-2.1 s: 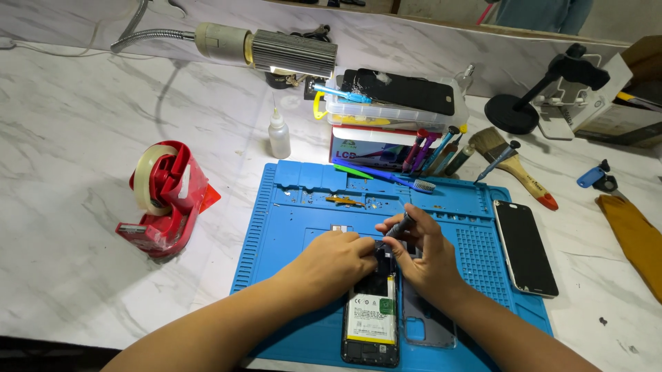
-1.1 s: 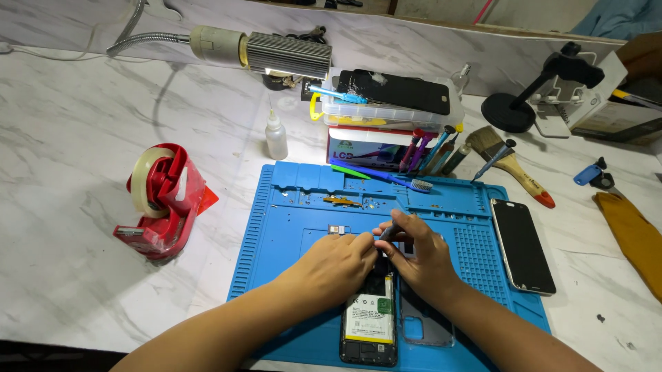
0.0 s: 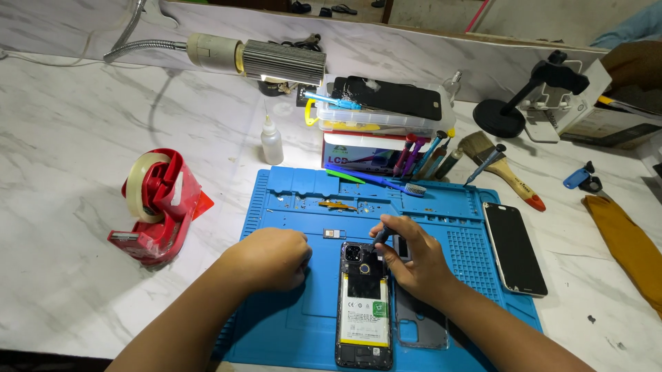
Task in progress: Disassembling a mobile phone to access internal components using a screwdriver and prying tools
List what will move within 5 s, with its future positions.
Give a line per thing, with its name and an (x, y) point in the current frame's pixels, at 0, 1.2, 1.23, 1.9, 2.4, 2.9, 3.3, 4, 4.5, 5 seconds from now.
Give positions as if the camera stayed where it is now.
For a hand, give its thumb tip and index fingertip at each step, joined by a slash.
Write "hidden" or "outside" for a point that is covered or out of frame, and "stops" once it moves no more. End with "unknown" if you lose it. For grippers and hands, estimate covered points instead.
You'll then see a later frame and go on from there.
dark grey precision screwdriver: (382, 236) (385, 241) (385, 241) (387, 232) (389, 231) (387, 233) (390, 237) (388, 233) (381, 236) (366, 244)
left hand: (300, 273)/(297, 268) (307, 266)/(312, 253) (309, 266)/(315, 252) (343, 235)/(339, 233) (351, 247)/(346, 242) (354, 252)/(348, 247) (360, 260)/(354, 247) (345, 264)/(337, 258) (306, 281)/(303, 280) (358, 257)/(361, 245)
right hand: (378, 248)/(381, 219) (381, 249)/(390, 215) (377, 253)/(388, 218) (379, 246)/(390, 212) (379, 246)/(392, 210) (379, 249)/(391, 213) (378, 252)/(403, 212) (379, 248)/(402, 208) (371, 253)/(387, 214) (372, 254)/(365, 230)

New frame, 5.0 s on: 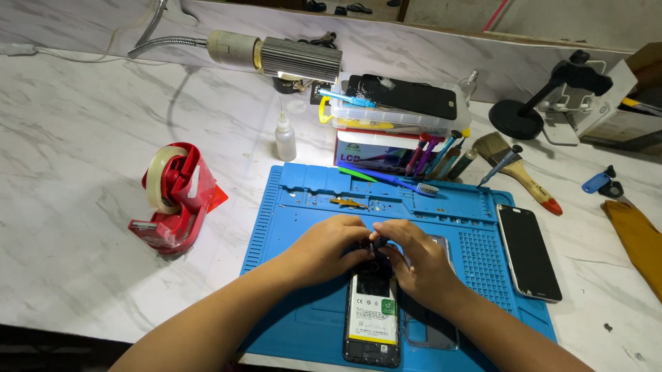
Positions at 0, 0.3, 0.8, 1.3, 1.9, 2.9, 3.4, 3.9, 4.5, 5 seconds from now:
dark grey precision screwdriver: (379, 242) (382, 244) (387, 238) (385, 238) (386, 238) (387, 238) (387, 240) (390, 238) (393, 241) (388, 248)
opened phone with exposed battery: (372, 304) (372, 304) (372, 304) (372, 304) (372, 304) (372, 304) (373, 304) (373, 317) (374, 332) (374, 332)
left hand: (370, 254)/(373, 243) (368, 248)/(372, 238) (366, 248)/(371, 241) (365, 246)/(370, 240) (364, 245)/(369, 239) (354, 238)/(359, 237) (355, 241)/(368, 240) (351, 244)/(370, 249) (352, 247)/(365, 247) (355, 247)/(360, 248)
right hand: (384, 252)/(378, 227) (379, 257)/(382, 229) (384, 251)/(389, 220) (383, 252)/(391, 215) (383, 253)/(391, 219) (390, 253)/(392, 213) (389, 251)/(392, 216) (386, 254)/(396, 218) (387, 259)/(403, 216) (381, 268)/(390, 228)

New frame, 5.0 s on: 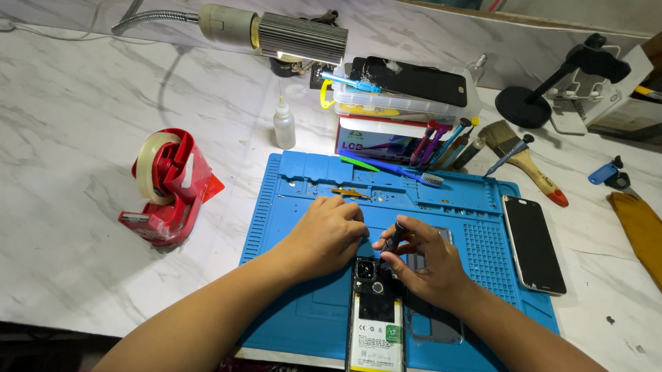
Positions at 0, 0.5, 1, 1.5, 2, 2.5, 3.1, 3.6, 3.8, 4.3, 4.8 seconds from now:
dark grey precision screwdriver: (393, 241) (394, 252) (388, 248) (400, 241) (406, 239) (408, 242) (402, 246) (396, 247) (401, 244) stops
left hand: (357, 239)/(362, 240) (358, 239)/(365, 239) (358, 240)/(361, 241) (373, 271)/(378, 262) (370, 261)/(368, 254) stops
right hand: (384, 261)/(396, 220) (379, 276)/(402, 237) (382, 266)/(392, 224) (392, 258)/(408, 219) (395, 246)/(406, 215) (392, 252)/(409, 223) (392, 260)/(396, 232) (391, 264)/(389, 231) (393, 258)/(396, 225) (395, 254)/(401, 216) (402, 246)/(401, 214)

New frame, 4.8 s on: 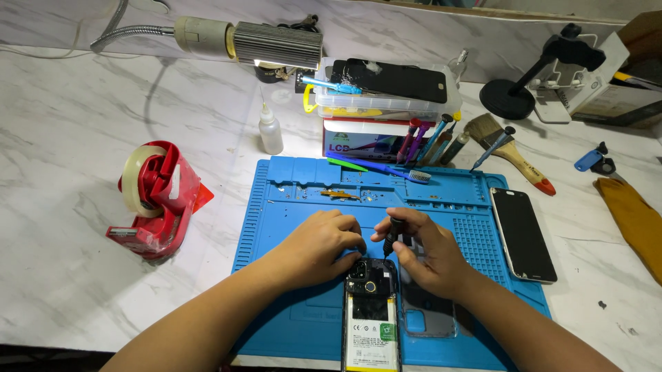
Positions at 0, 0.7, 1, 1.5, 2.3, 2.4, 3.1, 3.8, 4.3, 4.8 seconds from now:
left hand: (357, 258)/(359, 250) (357, 257)/(358, 250) (356, 257)/(358, 251) (357, 258)/(358, 251) (359, 259)/(364, 253) (359, 259)/(363, 254) (356, 256)/(362, 252) (363, 261)/(361, 253) (374, 263)/(366, 261) (369, 258)/(361, 254)
right hand: (390, 243)/(386, 211) (381, 250)/(383, 215) (382, 250)/(382, 215) (386, 245)/(384, 213) (388, 251)/(382, 213) (381, 255)/(380, 216) (379, 260)/(374, 219) (387, 248)/(382, 207) (389, 246)/(399, 202) (390, 249)/(387, 210)

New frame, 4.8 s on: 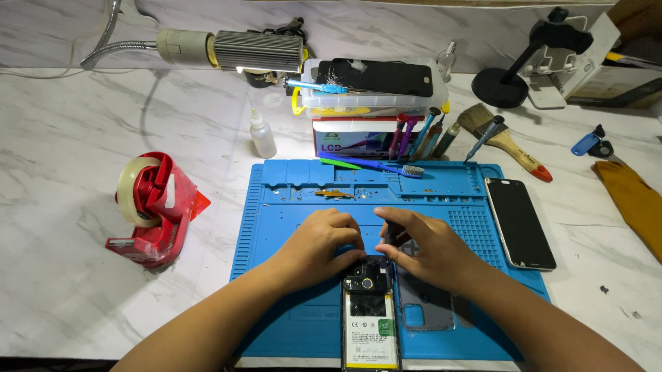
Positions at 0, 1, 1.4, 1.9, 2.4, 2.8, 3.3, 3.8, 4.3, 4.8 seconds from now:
dark grey precision screwdriver: (391, 234) (388, 234) (391, 229) (395, 232) hidden hidden hidden (367, 260) (380, 255) (384, 239)
left hand: (363, 255)/(355, 251) (359, 251)/(353, 248) (359, 251)/(355, 250) (361, 256)/(357, 253) (335, 242)/(331, 241) (309, 261)/(311, 262) (340, 250)/(342, 251) (361, 263)/(370, 256) (335, 249)/(324, 255) (299, 270)/(291, 263)
right hand: (383, 245)/(377, 206) (384, 246)/(372, 210) (388, 244)/(378, 203) (397, 235)/(382, 210) (395, 260)/(362, 240) (389, 271)/(356, 249) (390, 271)/(361, 243) (381, 269)/(367, 239) (371, 260)/(369, 250) (383, 255)/(391, 227)

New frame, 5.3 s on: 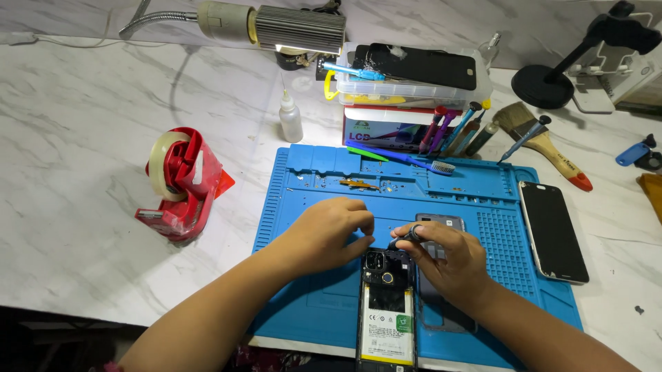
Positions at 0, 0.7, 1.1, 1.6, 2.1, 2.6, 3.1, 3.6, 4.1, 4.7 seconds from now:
dark grey precision screwdriver: (408, 236) (397, 240) (391, 246) (353, 309) (313, 300) (293, 296) (362, 278) (409, 233) (411, 231) (398, 231)
left hand: (367, 242)/(362, 236) (385, 253)/(390, 239) (377, 253)/(384, 239) (384, 259)/(385, 253) (372, 231)/(379, 228) (357, 208)/(363, 206) (361, 209)/(366, 209) (372, 253)/(372, 252) (336, 262)/(308, 257) (328, 264)/(316, 263)
right hand: (399, 252)/(416, 232) (390, 255)/(407, 235) (392, 260)/(388, 242) (383, 256)/(377, 246) (355, 318)/(336, 309) (293, 324)/(299, 326) (349, 282)/(343, 271) (406, 241)/(410, 230) (400, 244)/(424, 205) (386, 248)/(404, 222)

